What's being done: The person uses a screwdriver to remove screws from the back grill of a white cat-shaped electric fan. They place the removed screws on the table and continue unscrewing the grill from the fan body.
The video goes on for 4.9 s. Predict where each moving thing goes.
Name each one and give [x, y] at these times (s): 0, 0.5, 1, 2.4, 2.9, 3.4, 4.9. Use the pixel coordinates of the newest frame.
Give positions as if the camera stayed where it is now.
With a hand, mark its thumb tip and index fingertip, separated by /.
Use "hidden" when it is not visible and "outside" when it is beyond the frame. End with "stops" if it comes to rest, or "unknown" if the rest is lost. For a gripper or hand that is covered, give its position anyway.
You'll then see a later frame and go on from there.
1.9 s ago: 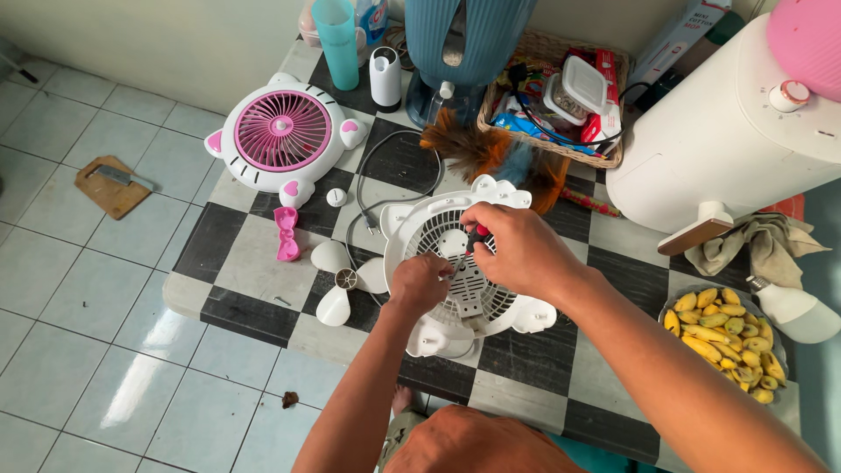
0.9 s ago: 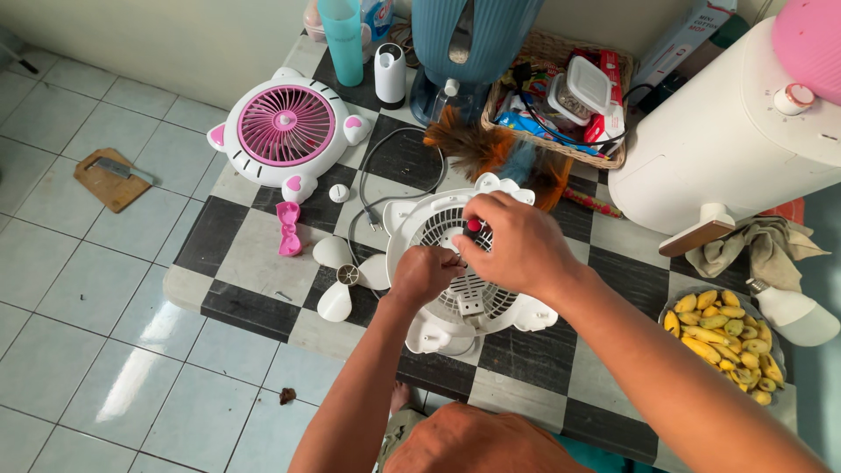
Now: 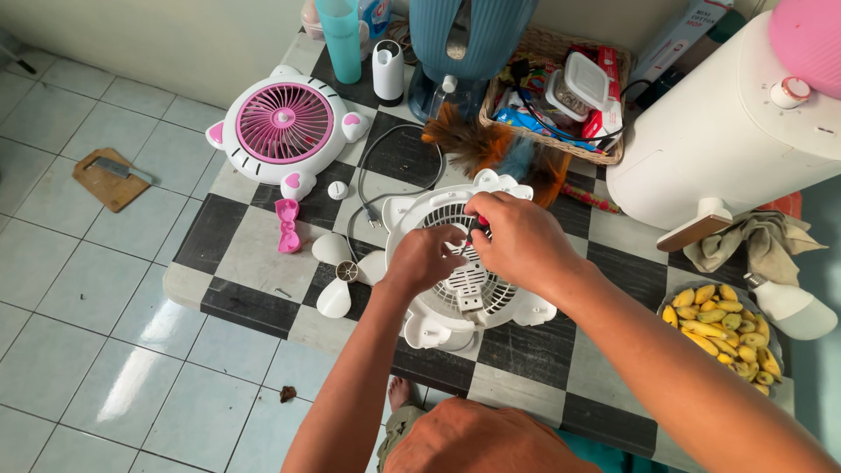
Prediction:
red and black screwdriver: [476, 226] [492, 220] [509, 222] [513, 227] stops
left hand: [461, 261]/[461, 242] [452, 274]/[454, 266] [442, 273]/[446, 264] [451, 270]/[453, 264] [450, 269]/[447, 259] [450, 268]/[446, 263] [446, 258]/[440, 254]
right hand: [474, 234]/[472, 214] [488, 227]/[488, 206] [506, 225]/[505, 204] [508, 227]/[510, 206] stops

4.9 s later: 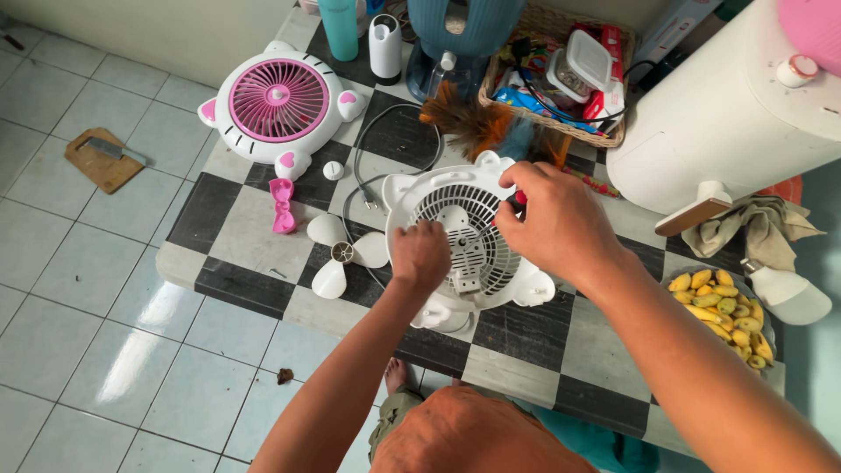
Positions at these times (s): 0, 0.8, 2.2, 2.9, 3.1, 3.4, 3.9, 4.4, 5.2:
red and black screwdriver: [510, 206] [467, 197] [546, 216] [528, 256] [520, 254] [497, 264] [493, 265] [504, 265] [506, 259]
left hand: [439, 241]/[434, 236] [285, 273]/[280, 273] [385, 281]/[382, 276] [455, 316]/[466, 307] [454, 315]/[465, 306] [452, 315]/[463, 304] [462, 317]/[465, 308] [479, 284]/[487, 272] [485, 278]/[483, 280]
right hand: [501, 204]/[506, 182] [473, 192]/[470, 170] [555, 214]/[555, 188] [530, 268]/[531, 242] [521, 267]/[522, 243] [499, 279]/[497, 255] [504, 275]/[487, 260] [490, 277]/[507, 256] [496, 271]/[518, 251]

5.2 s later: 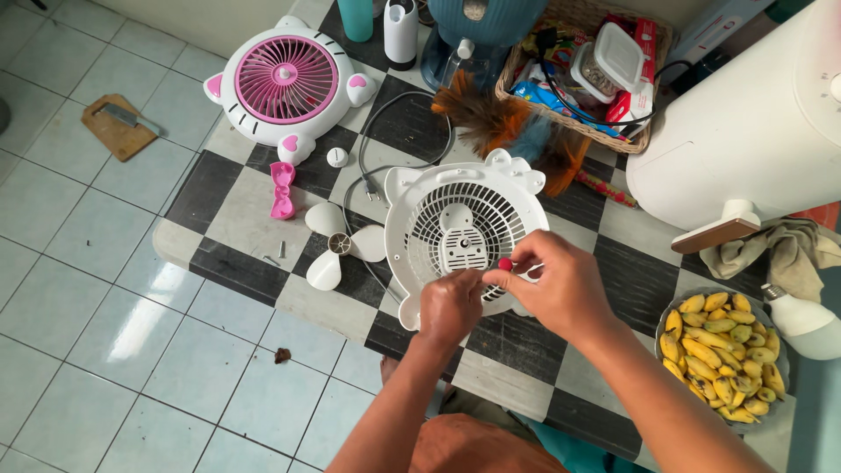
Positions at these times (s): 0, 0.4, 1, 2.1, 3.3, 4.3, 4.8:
left hand: [484, 280]/[481, 281] [487, 286]/[493, 262] [495, 285]/[497, 270] [494, 287]/[498, 272] [493, 277]/[494, 264] [498, 279]/[498, 256] [500, 280]/[500, 257]
right hand: [490, 278]/[516, 258] [498, 281]/[511, 266] [491, 283]/[495, 267] [500, 282]/[510, 271] [493, 280]/[513, 263] [497, 273]/[509, 259] [501, 273]/[503, 257]

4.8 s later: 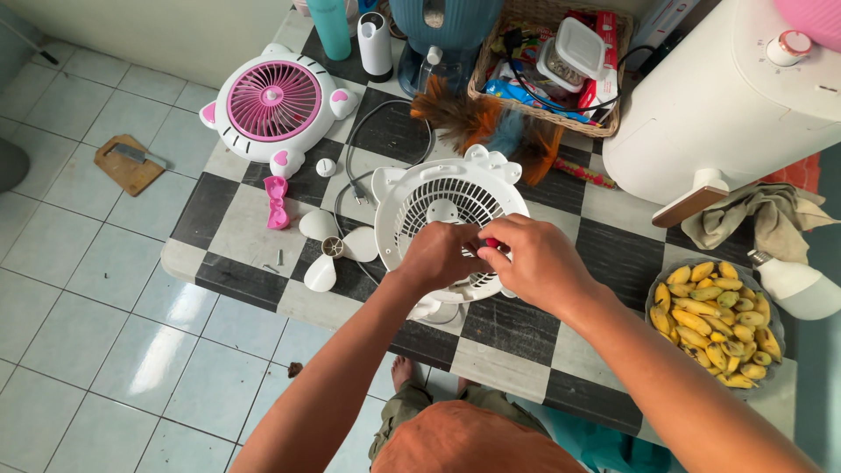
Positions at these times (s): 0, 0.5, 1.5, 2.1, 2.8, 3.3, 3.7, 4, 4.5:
left hand: [486, 264]/[485, 243] [486, 268]/[484, 243] [486, 265]/[483, 240] [476, 263]/[475, 244] [437, 251]/[446, 232] [483, 268]/[486, 254] [486, 268]/[477, 255] [482, 266]/[479, 253] [481, 269]/[482, 251]
right hand: [482, 253]/[483, 239] [483, 252]/[473, 241] [480, 249]/[481, 236] [485, 246]/[483, 237] [497, 253]/[477, 235] [478, 254]/[507, 249] [485, 255]/[476, 248] [476, 253]/[494, 245] [480, 253]/[488, 241]

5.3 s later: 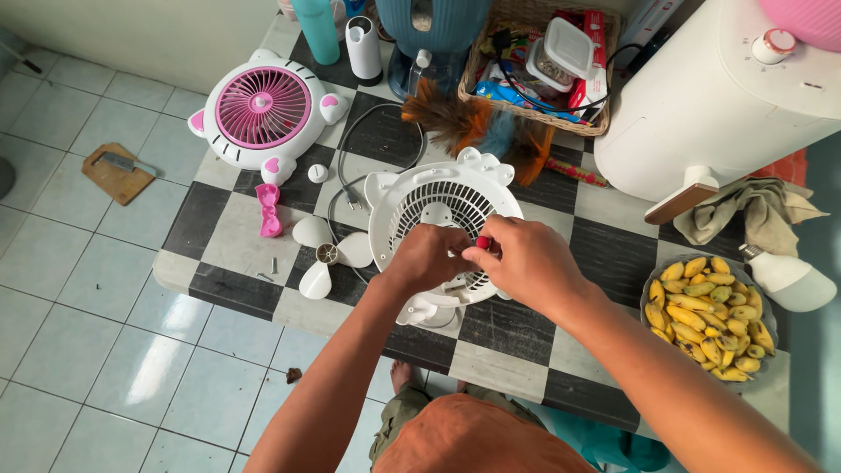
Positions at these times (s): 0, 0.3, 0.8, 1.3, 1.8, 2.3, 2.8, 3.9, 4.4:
left hand: [473, 268]/[471, 250] [474, 267]/[476, 244] [478, 265]/[476, 246] [480, 265]/[480, 242] [478, 263]/[477, 241] [482, 263]/[473, 240] [483, 261]/[473, 241] [481, 262]/[474, 247] [454, 264]/[468, 239]
right hand: [473, 256]/[490, 246] [475, 257]/[465, 240] [474, 254]/[464, 233] [472, 253]/[462, 235] [478, 249]/[472, 229] [474, 250]/[476, 231] [474, 245]/[488, 235] [476, 247]/[497, 239] [490, 256]/[469, 242]

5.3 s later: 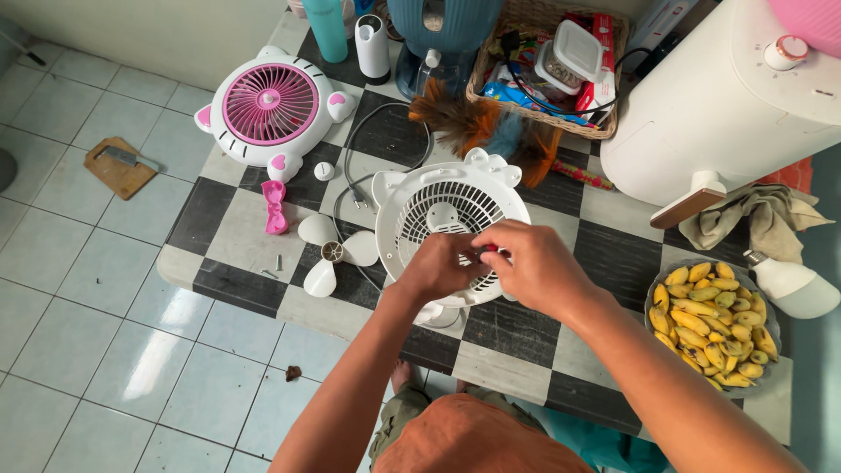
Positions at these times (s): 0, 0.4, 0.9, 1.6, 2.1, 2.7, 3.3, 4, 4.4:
red and black screwdriver: [484, 251] [490, 246] [491, 242] [488, 243] [490, 241] stops
left hand: [486, 269]/[483, 252] [486, 269]/[484, 255] [486, 261]/[480, 246] [446, 254]/[444, 233] [445, 254]/[444, 234] [483, 264]/[487, 247] [490, 265]/[488, 248] [487, 264]/[484, 238] [489, 262]/[486, 246]
right hand: [480, 257]/[476, 242] [478, 256]/[483, 238] [477, 252]/[486, 237] [488, 252]/[475, 226] [489, 251]/[477, 224] [486, 249]/[497, 234] stops

